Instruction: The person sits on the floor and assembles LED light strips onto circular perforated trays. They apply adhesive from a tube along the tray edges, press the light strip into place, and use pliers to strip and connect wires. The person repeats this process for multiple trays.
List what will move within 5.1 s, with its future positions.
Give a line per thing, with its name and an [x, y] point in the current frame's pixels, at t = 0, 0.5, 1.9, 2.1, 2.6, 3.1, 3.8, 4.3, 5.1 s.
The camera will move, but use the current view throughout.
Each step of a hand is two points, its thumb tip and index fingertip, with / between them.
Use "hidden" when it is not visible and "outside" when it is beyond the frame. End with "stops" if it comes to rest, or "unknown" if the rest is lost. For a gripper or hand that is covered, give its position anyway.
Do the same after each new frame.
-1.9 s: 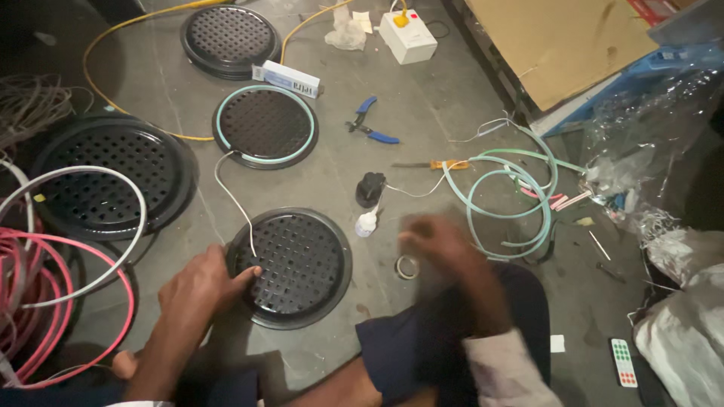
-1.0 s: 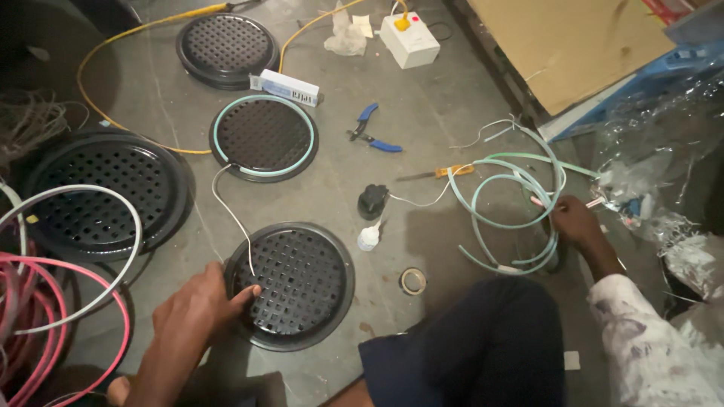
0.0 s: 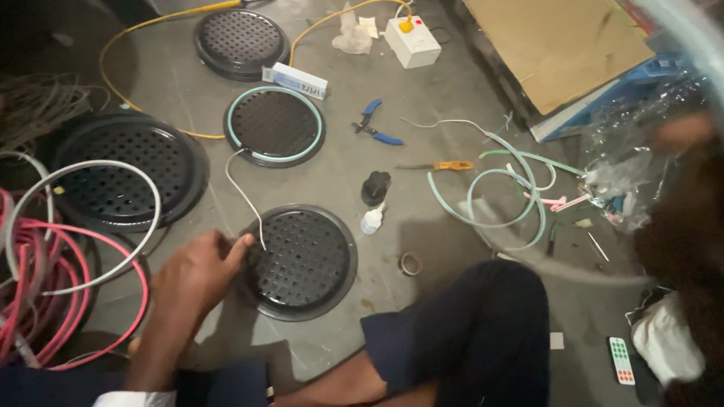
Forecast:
light blue LED strip with white wire: [696, 45] [362, 195] [330, 288] [331, 291] [334, 289] [338, 275] [332, 284] stops
left hand: [249, 241]/[223, 252] [199, 216]/[179, 221] [229, 262]/[211, 259] [230, 261]/[217, 258] [238, 255]/[229, 246] [270, 185]/[279, 172] [245, 216]/[247, 211] [231, 232]/[251, 213] [234, 239]/[252, 218]
right hand: [658, 167]/[592, 179] [379, 216]/[355, 215] [338, 260]/[353, 253] [344, 257]/[350, 241] [342, 254]/[342, 234] [345, 249]/[344, 228] [339, 249]/[340, 227] stops

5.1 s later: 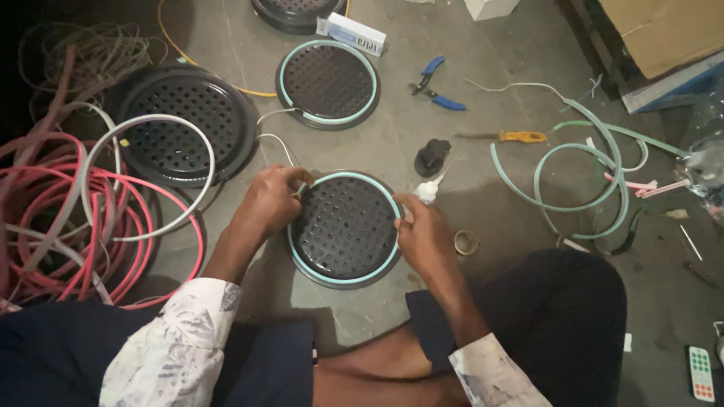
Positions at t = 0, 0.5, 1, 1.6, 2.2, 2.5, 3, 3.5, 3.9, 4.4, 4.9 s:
light blue LED strip with white wire: [390, 260] [391, 259] [391, 256] [391, 258] [407, 264] [409, 272] [411, 258] [360, 225] stops
round black perforated tray: [344, 228] [349, 231] [346, 229] [348, 226] [349, 246] [349, 246] [340, 248] stops
small roll of black tape: [465, 242] [465, 242] [465, 242] [465, 242] [465, 242] [465, 242] [413, 238] [341, 232] [333, 247] [342, 249] [337, 270]
left hand: [293, 202]/[311, 181] [296, 196]/[314, 179] [297, 194]/[306, 166] [310, 218]/[287, 198] [312, 259]/[291, 274] [304, 230]/[286, 239] [282, 210]/[269, 212] [328, 248]/[335, 235] [324, 240]/[335, 228] [335, 255]/[328, 245] [345, 282]/[334, 292]
right hand: [399, 223]/[397, 199] [401, 223]/[401, 199] [399, 223]/[402, 199] [398, 226]/[405, 202] [394, 224]/[397, 208] [400, 221]/[407, 220] [450, 245]/[458, 247] [345, 268]/[338, 247] [351, 257]/[348, 229] [358, 245]/[359, 242] [363, 238]/[357, 240]

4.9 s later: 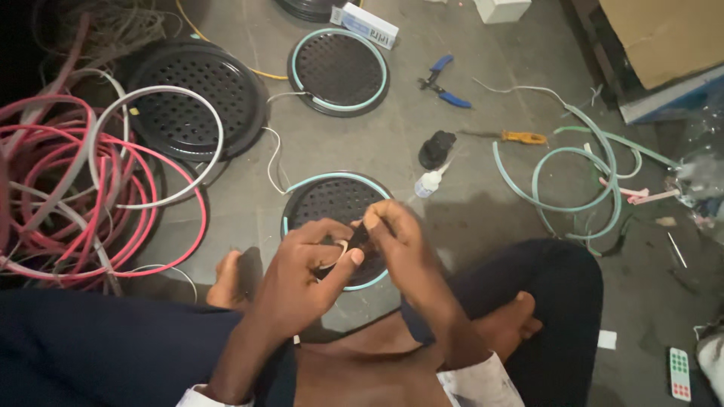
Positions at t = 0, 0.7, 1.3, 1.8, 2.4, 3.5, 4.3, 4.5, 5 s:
light blue LED strip with white wire: [382, 192] [382, 192] [382, 192] [382, 192] [382, 192] [384, 246] [351, 262] [320, 265] [274, 284]
small roll of black tape: [343, 248] [339, 242] [347, 235] [373, 234] hidden [468, 387] [468, 387] [468, 387] hidden
short piece of black tape: hidden hidden [386, 212] [422, 221] hidden [347, 174] [342, 154] [341, 149] [342, 180]
left hand: [354, 255]/[342, 265] [363, 252]/[356, 251] [353, 247]/[353, 253] [373, 257]/[378, 237] [498, 381]/[497, 360] [304, 167]/[278, 189] [293, 159]/[281, 165] [284, 158]/[284, 156] [306, 223]/[315, 216]
right hand: [370, 217]/[365, 220] [360, 227]/[352, 236] [373, 222]/[384, 214] [399, 240]/[421, 219] [719, 308]/outside [345, 206]/[353, 165] [329, 216]/[331, 183] [351, 166]/[357, 138] [344, 191]/[341, 195]

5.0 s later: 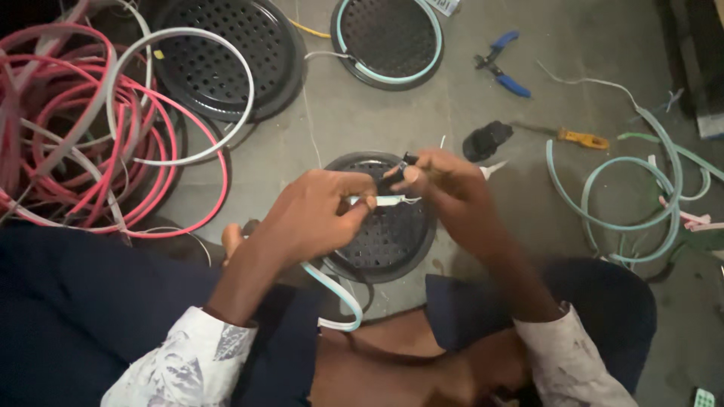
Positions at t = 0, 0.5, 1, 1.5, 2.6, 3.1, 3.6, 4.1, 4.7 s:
light blue LED strip with white wire: [337, 289] [335, 282] [336, 277] [337, 273] [349, 274] [348, 274] [347, 277] [350, 274] [353, 270]
short piece of black tape: [407, 163] [412, 165] [408, 169] [404, 173] [396, 183] [393, 186] [391, 190] [393, 181] [395, 196]
left hand: [361, 207]/[371, 200] [360, 195]/[370, 187] [361, 196]/[364, 195] [363, 198]/[367, 196] [365, 189]/[369, 193] [362, 201]/[366, 196] [370, 179]/[373, 181] [375, 176]/[372, 179] [378, 193]/[386, 188]
right hand: [408, 176]/[402, 179] [409, 180]/[401, 182] [400, 196]/[401, 182] [396, 204]/[397, 180] [391, 197]/[398, 168] [388, 210]/[387, 198] [398, 206]/[394, 176] [411, 187]/[401, 172] [405, 190]/[399, 185]

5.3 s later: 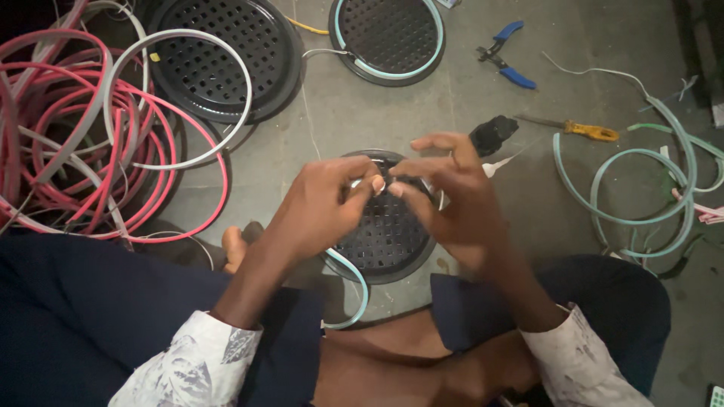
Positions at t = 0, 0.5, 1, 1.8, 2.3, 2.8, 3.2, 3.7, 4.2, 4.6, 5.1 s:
light blue LED strip with white wire: [355, 274] [358, 274] [357, 278] [363, 279] [361, 277] [366, 275] [366, 276] [367, 275] [366, 276] [370, 276] [364, 275]
short piece of black tape: [387, 181] [396, 185] [387, 174] [400, 190] [400, 196] hidden hidden hidden hidden hidden hidden
left hand: [373, 184]/[372, 183] [378, 181]/[376, 187] [381, 169]/[369, 180] [392, 190]/[388, 190] [393, 194]/[385, 200] [395, 198]/[392, 200] [394, 194]/[382, 200] [390, 189]/[382, 193] [385, 186]/[382, 187] [386, 176]/[372, 193] [380, 187]/[375, 189]
right hand: [396, 192]/[400, 169] [403, 204]/[401, 179] [399, 205]/[391, 183] [405, 181]/[401, 177] [412, 187]/[409, 180] [403, 195]/[397, 201] [414, 186]/[410, 182] [408, 188]/[410, 167] [397, 207]/[388, 199] [398, 205]/[398, 177] [393, 200]/[393, 186]

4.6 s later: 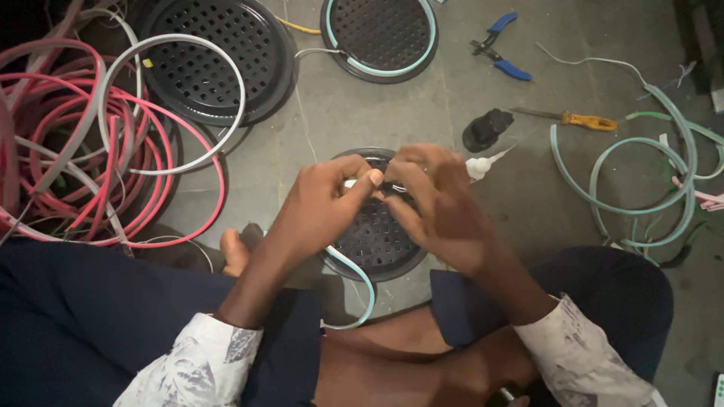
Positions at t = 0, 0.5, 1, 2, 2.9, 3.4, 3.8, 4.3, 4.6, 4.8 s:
light blue LED strip with white wire: [362, 275] [356, 274] [355, 274] [359, 276] [411, 233] [433, 250] [430, 254] stops
left hand: [374, 174]/[362, 191] [369, 184]/[365, 187] [377, 194]/[372, 193] [364, 185]/[375, 179] [326, 134]/[334, 135] [348, 141]/[357, 119] [353, 151]/[362, 141] [350, 151]/[367, 142] [343, 157]/[366, 143] [348, 154]/[366, 145]
right hand: [389, 203]/[387, 174] [384, 197]/[383, 184] [400, 193]/[392, 177] [399, 182]/[395, 177] [400, 181]/[408, 173] [423, 190]/[418, 169] [425, 190]/[417, 159] [427, 193]/[417, 159] [426, 198]/[410, 158] [425, 198]/[407, 155]

